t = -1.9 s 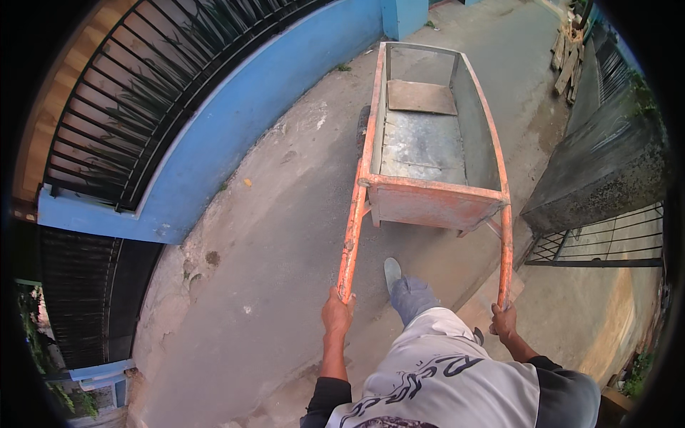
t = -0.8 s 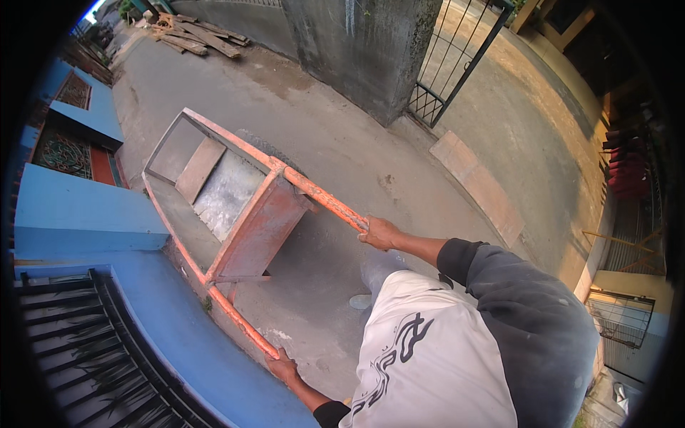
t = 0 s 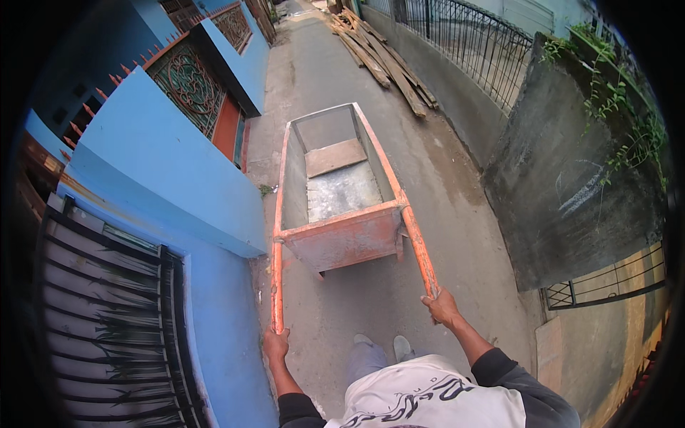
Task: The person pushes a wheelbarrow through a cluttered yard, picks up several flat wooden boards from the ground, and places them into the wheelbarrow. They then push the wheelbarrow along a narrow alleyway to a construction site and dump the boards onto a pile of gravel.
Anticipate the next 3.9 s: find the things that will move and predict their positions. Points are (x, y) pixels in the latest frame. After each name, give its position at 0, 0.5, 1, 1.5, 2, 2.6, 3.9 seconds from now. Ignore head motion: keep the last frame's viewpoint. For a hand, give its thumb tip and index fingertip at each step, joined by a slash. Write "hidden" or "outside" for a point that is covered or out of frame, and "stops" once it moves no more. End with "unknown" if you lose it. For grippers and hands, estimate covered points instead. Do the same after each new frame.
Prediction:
orange metal wheelbarrow: (340, 203) (341, 126) (327, 79) (323, 58) (315, 41) (306, 31) (299, 13)
left hand: (284, 331)/(274, 331) (304, 231)/(291, 234) (294, 135)/(284, 142) (304, 85)/(296, 90) (296, 62)/(290, 66) (284, 49)/(278, 53) (281, 24)/(278, 27)
right hand: (421, 297)/(430, 293) (427, 199)/(434, 194) (397, 117)/(404, 117) (383, 78)/(387, 79) (359, 55)/(363, 56) (338, 44)/(344, 44) (318, 17)/(321, 18)

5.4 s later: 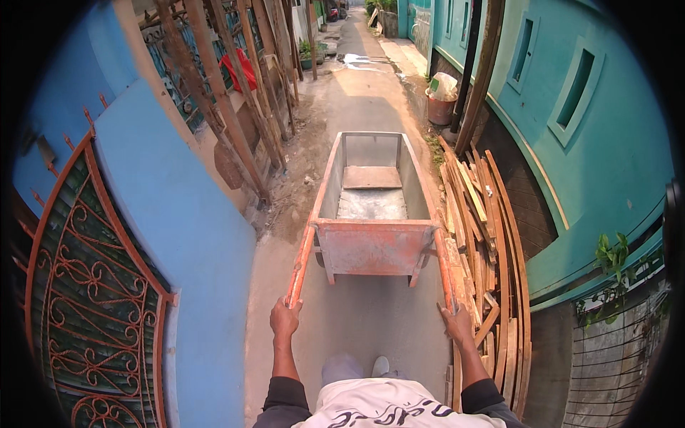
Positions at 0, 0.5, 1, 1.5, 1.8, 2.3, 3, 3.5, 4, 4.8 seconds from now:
orange metal wheelbarrow: (371, 211) (370, 137) (370, 94) (368, 69) (366, 70) (367, 61) (369, 54) (363, 48) (359, 46) (350, 46)
left hand: (301, 302)/(287, 301) (318, 202)/(307, 206) (323, 133)/(314, 137) (323, 97)/(316, 100) (326, 98)/(319, 101) (337, 84)/(331, 85) (353, 72)/(348, 76) (361, 60)/(357, 63) (364, 56)/(360, 59) (372, 55)/(370, 57)
right hand: (443, 310)/(452, 310) (435, 211)/(443, 212) (418, 142)/(424, 145) (406, 100)/(411, 103) (401, 105)/(407, 105) (399, 85)/(407, 87) (407, 71)/(410, 71) (406, 58)/(408, 58) (401, 51)/(403, 52) (391, 45)/(390, 46)

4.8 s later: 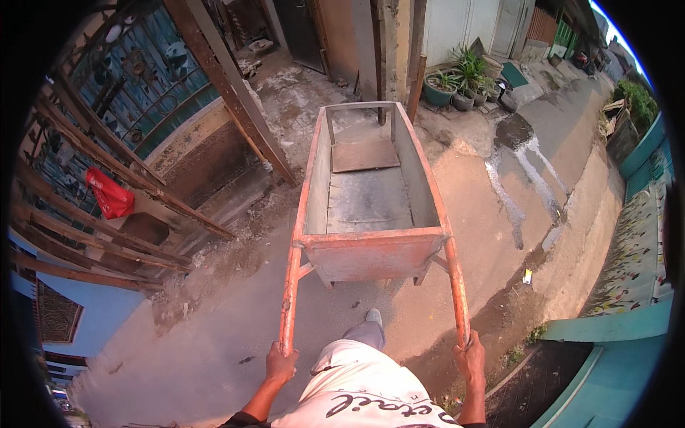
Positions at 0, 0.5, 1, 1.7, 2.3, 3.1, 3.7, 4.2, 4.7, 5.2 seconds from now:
orange metal wheelbarrow: (369, 209) (371, 163) (359, 140) (355, 122) (371, 138) (347, 93) (312, 65) (300, 53) (285, 49) (273, 41)
left hand: (296, 352)/(286, 349) (315, 308)/(306, 309) (343, 269)/(333, 270) (346, 233)/(336, 236) (361, 279)/(352, 282) (331, 192)/(322, 197) (310, 132)/(303, 138) (298, 100)/(291, 106) (279, 87)/(272, 92) (267, 70)/(261, 77)
right hand: (458, 349)/(467, 336) (471, 272)/(476, 260) (468, 219)/(473, 210) (456, 181)/(459, 176) (481, 219)/(483, 210) (437, 151)/(440, 146) (392, 88)/(394, 87) (373, 66)/(377, 67) (350, 57)/(355, 55) (329, 44)/(334, 43)

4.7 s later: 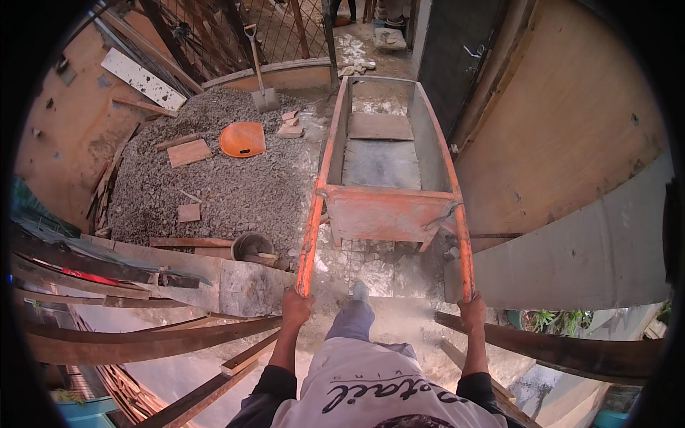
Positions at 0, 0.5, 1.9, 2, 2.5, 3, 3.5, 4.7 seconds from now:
orange metal wheelbarrow: (383, 173) (379, 116) (360, 66) (360, 65) (361, 61) (361, 53) (366, 63) (379, 80)
left hand: (313, 298)/(301, 292) (323, 208)/(310, 209) (339, 93)/(333, 102) (340, 92)/(335, 100) (337, 73)/(330, 78) (333, 46)/(336, 53) (345, 55)/(350, 58) (360, 101)/(363, 101)
right hand: (462, 300)/(472, 293) (464, 213)/(474, 211) (465, 118)/(472, 112) (467, 117)/(474, 111) (465, 101)/(471, 95) (467, 74)/(470, 67) (470, 82)/(475, 76) (378, 68)/(394, 66)

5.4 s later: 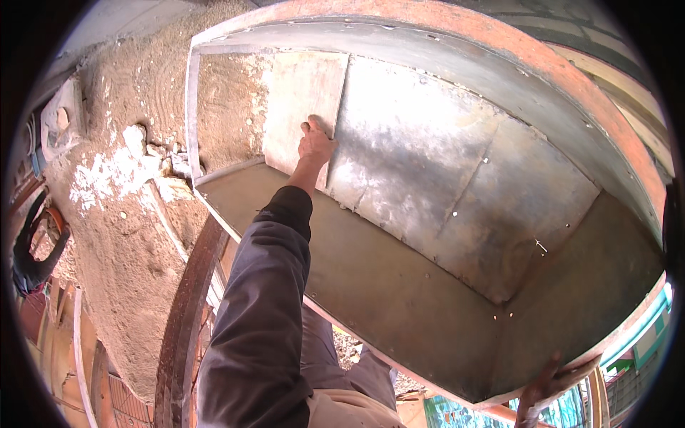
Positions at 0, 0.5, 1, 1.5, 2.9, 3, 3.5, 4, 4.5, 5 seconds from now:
orange metal wheelbarrow: (428, 193) (425, 191) (418, 195) (446, 256) outside outside outside outside outside outside
flat brown wooden board: (304, 112) (278, 103) (226, 117) (206, 144) hidden hidden hidden hidden hidden hidden
left hand: (336, 144)/(313, 120) (284, 138)/(272, 128) (234, 149)/(208, 138) (331, 257)/(322, 237) (540, 404)/(546, 400) (541, 402)/(547, 400) outside outside outside (530, 394)/(520, 380)
right hand: (565, 353)/(597, 354) (565, 351)/(596, 350) (564, 345)/(597, 342) (552, 329)/(591, 318) outside outside outside outside outside (563, 417)/(570, 408)

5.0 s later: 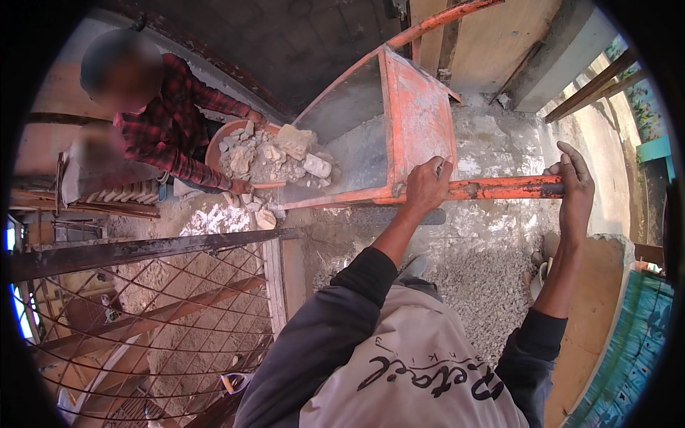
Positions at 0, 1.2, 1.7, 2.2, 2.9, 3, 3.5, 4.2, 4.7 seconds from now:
orange metal wheelbarrow: (375, 139) (356, 146) (359, 148) (421, 139) (383, 137) (377, 136) (376, 139) (412, 139) (436, 144)
left hand: (448, 160)/(442, 170) (450, 160)/(445, 161) (449, 162)/(443, 157) (438, 162)/(440, 161) (440, 162)/(438, 162) (441, 162)/(439, 161) (442, 161)/(440, 160) (435, 160)/(436, 160) (427, 156)/(430, 158)

